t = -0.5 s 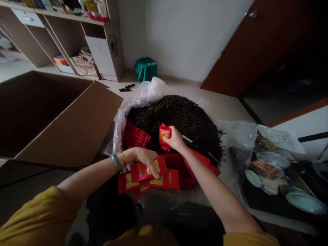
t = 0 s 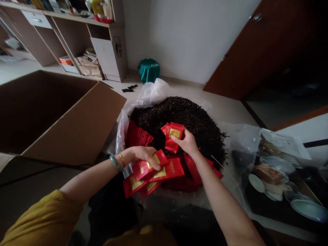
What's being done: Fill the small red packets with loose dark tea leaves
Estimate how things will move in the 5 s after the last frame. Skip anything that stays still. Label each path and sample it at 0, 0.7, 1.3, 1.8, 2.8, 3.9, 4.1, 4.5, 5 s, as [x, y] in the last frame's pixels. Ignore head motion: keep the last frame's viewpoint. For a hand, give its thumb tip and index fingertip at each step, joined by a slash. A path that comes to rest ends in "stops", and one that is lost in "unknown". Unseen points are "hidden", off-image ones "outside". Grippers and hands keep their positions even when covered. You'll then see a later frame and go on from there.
fanned bunch of red and gold packets: [152, 172] [162, 158] [161, 158] [114, 132] outside hidden hidden hidden hidden
small bunch of red and gold packets: [173, 137] [200, 167] [176, 166] [137, 137] hidden hidden hidden hidden hidden
left hand: [157, 172]/[161, 168] [164, 149]/[162, 148] [164, 149]/[161, 147] [106, 120]/[111, 119] outside/[24, 98] [163, 156]/[164, 157] [163, 157]/[164, 159] [162, 153]/[161, 157] [170, 149]/[171, 146]
right hand: [172, 136]/[175, 130] [207, 165]/[200, 159] [180, 157]/[175, 152] [136, 127]/[130, 123] [57, 104]/[62, 105] [180, 161]/[177, 159] [182, 162]/[179, 160] [183, 163]/[180, 160] [178, 149]/[178, 141]

